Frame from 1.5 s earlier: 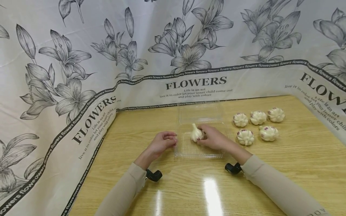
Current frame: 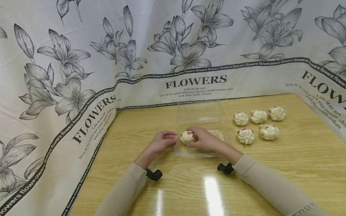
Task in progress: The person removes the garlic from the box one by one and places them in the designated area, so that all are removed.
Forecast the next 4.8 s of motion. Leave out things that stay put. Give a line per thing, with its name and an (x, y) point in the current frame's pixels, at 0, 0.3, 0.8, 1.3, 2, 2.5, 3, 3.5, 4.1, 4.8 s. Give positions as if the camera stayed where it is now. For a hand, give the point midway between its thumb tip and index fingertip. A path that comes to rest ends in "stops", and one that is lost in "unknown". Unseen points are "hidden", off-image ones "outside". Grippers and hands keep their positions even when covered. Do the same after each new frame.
white garlic bulb with purple marks: (188, 138) (187, 138) (190, 139) (196, 136) (216, 132) (233, 128) (254, 123) (274, 117) (288, 121) (292, 129)
right hand: (192, 138) (190, 138) (194, 139) (201, 137) (222, 131) (238, 126) (260, 120) (280, 115) (295, 118) (299, 125)

